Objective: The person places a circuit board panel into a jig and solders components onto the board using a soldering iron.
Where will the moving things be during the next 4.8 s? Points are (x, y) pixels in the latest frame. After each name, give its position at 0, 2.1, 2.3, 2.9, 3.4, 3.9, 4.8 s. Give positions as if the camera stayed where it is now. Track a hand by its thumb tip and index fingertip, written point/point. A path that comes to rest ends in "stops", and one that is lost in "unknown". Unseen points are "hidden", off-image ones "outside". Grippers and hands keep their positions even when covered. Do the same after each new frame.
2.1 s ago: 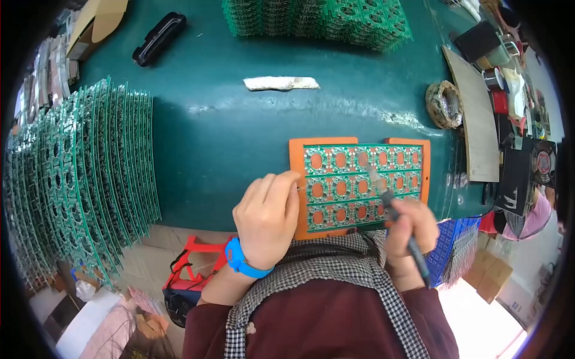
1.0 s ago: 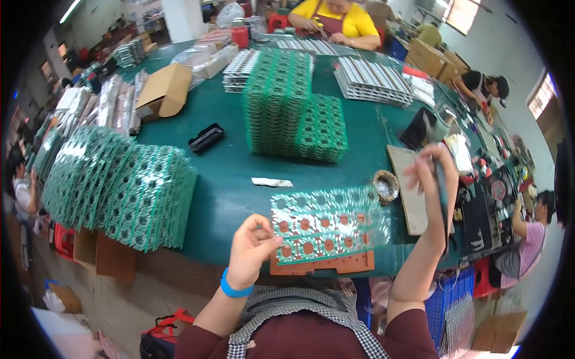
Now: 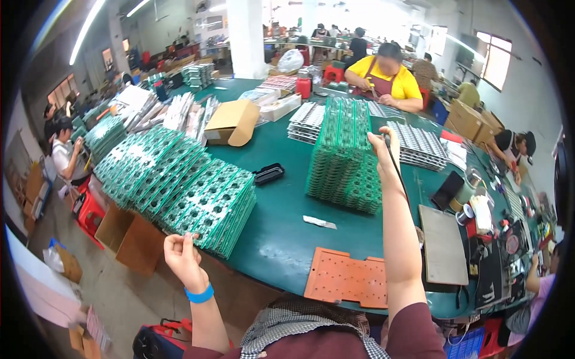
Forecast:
green circuit board panel: (346, 123) (353, 277) stops
soldering iron: (387, 142) (396, 275) (400, 278) (373, 284) (331, 277) stops
thin solder wire: hidden (308, 308) (290, 314) (288, 317) stops
left hand: (186, 233)/(182, 239) (321, 300)/(327, 285) (311, 306)/(319, 290) (304, 312)/(315, 297) (307, 313)/(316, 297) (306, 314)/(315, 299) (306, 315)/(312, 300)
right hand: (367, 133)/(378, 128) (389, 291)/(392, 284) (392, 291)/(392, 284) (358, 303)/(360, 296) (323, 295)/(323, 288) (321, 296)/(321, 288) (321, 292)/(319, 284)

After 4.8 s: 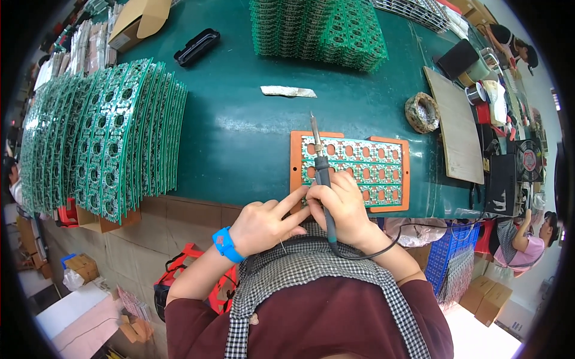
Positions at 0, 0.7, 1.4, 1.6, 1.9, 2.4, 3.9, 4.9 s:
soldering iron: (323, 175) (314, 180) (424, 188) (424, 188) (417, 185) (416, 191) (480, 202) (418, 190)
grey rectangular board: (457, 127) (457, 127) (457, 127) (457, 127) (457, 127) (457, 127) (470, 139) (344, 175)
left hand: (300, 232)/(303, 210) (299, 229)/(302, 209) (299, 230)/(308, 207) (297, 230)/(306, 208) (291, 212)/(295, 202) (282, 210)/(282, 206) (287, 208)/(280, 204) (270, 176)/(261, 151)
right hand: (313, 200)/(308, 193) (310, 207)/(305, 198) (398, 200)/(404, 196) (404, 204)/(410, 196) (398, 202)/(404, 193) (395, 206)/(402, 195) (483, 188)/(485, 200) (414, 176)/(420, 173)

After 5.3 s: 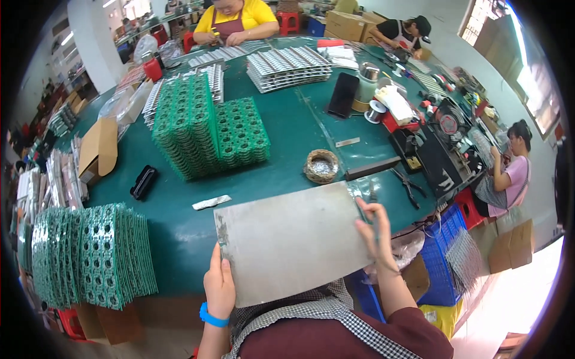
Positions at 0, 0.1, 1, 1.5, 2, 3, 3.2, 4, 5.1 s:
soldering iron: (364, 214) (408, 225) (383, 220) (353, 228) (347, 229) (364, 251) (363, 254) (358, 265) (352, 244)
grey rectangular board: (292, 242) (318, 239) (373, 160) stops
thin solder wire: hidden hidden hidden (306, 216) (310, 217) (320, 241) (323, 244) (319, 255) (310, 234)
left hand: (224, 260)/(216, 242) (232, 261)/(231, 246) (221, 177)/(219, 167) (297, 227)/(301, 218) (301, 230)/(304, 220) (310, 253)/(314, 241) (313, 258)/(318, 246) (307, 262)/(311, 257) (300, 243)/(303, 236)
right hand: (361, 223)/(368, 213) (392, 225)/(402, 216) (403, 230)/(390, 208) (351, 228)/(348, 221) (345, 231)/(342, 224) (365, 246)/(359, 244) (364, 251)/(358, 249) (358, 260)/(352, 258) (352, 242)/(347, 237)

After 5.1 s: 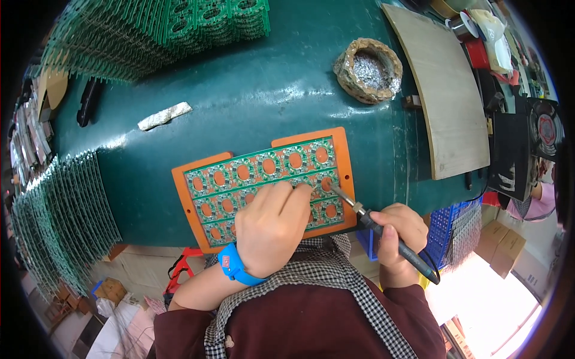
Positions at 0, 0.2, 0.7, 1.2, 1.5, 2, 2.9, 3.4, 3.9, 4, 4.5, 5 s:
soldering iron: (377, 228) (373, 211) (367, 212) (369, 229) (360, 237) (359, 254) (349, 241) (348, 218) (337, 215) (332, 214) (338, 240) (337, 260)
thin solder wire: (318, 186) (309, 165) (302, 159) (306, 181) (308, 187) (310, 210) (292, 195) (285, 169) (277, 168) (277, 168) (283, 192) (288, 215)
left hand: (299, 196)/(305, 189) (295, 178)/(300, 169) (288, 172)/(293, 164) (289, 191)/(295, 182) (290, 202)/(298, 189) (295, 220)/(301, 214) (279, 208)/(282, 199) (271, 184)/(274, 174) (262, 181)/(265, 171) (263, 181)/(266, 171) (270, 203)/(274, 197) (278, 224)/(279, 218)
right hand: (377, 224)/(373, 212) (376, 207)/(371, 195) (369, 206)/(365, 193) (371, 221)/(364, 211) (362, 230)/(355, 221) (363, 253)/(357, 244) (352, 238)/(347, 227) (349, 215)/(346, 200) (339, 214)/(333, 199) (331, 212)/(326, 197) (340, 237)/(332, 227) (342, 258)/(335, 248)

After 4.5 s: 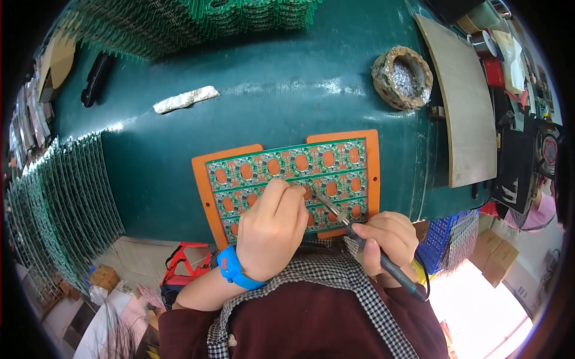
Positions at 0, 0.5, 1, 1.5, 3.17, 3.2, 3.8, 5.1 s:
soldering iron: (361, 240) (357, 259) (349, 267) (349, 245) (340, 250) (340, 253) (336, 272) (326, 251)
thin solder wire: (309, 189) (310, 212) (301, 221) (295, 196) (284, 196) (285, 200) (279, 227) (272, 203)
left hand: (294, 199)/(300, 193) (300, 221)/(302, 215) (288, 229)/(291, 224) (283, 209)/(284, 199) (275, 206)/(276, 201) (276, 211)/(275, 205) (268, 229)/(268, 224) (260, 213)/(258, 206)
right hand: (363, 236)/(357, 227) (362, 257)/(356, 247) (351, 263)/(345, 253) (348, 243)/(344, 230) (342, 246)/(337, 236) (345, 250)/(339, 240) (339, 268)/(333, 259) (331, 247)/(327, 237)

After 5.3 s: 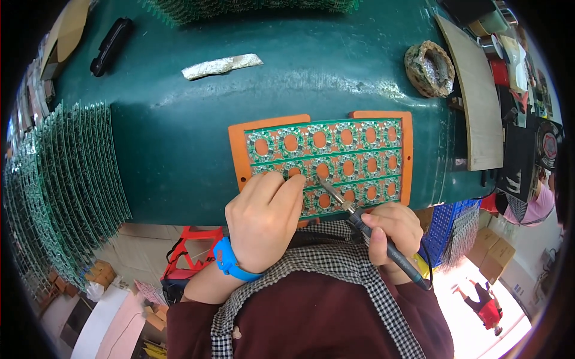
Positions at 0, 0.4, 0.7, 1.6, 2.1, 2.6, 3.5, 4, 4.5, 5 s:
soldering iron: (367, 231) (380, 225) (372, 200) (361, 207) (373, 213) (354, 229) (354, 253) (349, 256) (348, 253) (342, 233)
thin solder wire: (311, 179) (299, 169) (305, 149) (300, 148) (296, 170) (302, 174) (300, 200) (290, 208) (287, 203) (286, 179)
left hand: (295, 189)/(297, 183) (281, 178)/(286, 171) (290, 165)/(292, 153) (288, 167)/(288, 154) (285, 186)/(286, 176) (283, 186)/(289, 178) (286, 210)/(289, 204) (277, 215)/(277, 210) (275, 215)/(272, 209) (275, 192)/(274, 184)
right hand: (369, 225)/(366, 215) (381, 220)/(378, 210) (373, 197)/(371, 185) (368, 201)/(366, 191) (378, 211)/(375, 202) (357, 223)/(354, 215) (358, 246)/(355, 239) (355, 252)/(351, 244) (353, 249)/(349, 241) (346, 226)/(343, 218)

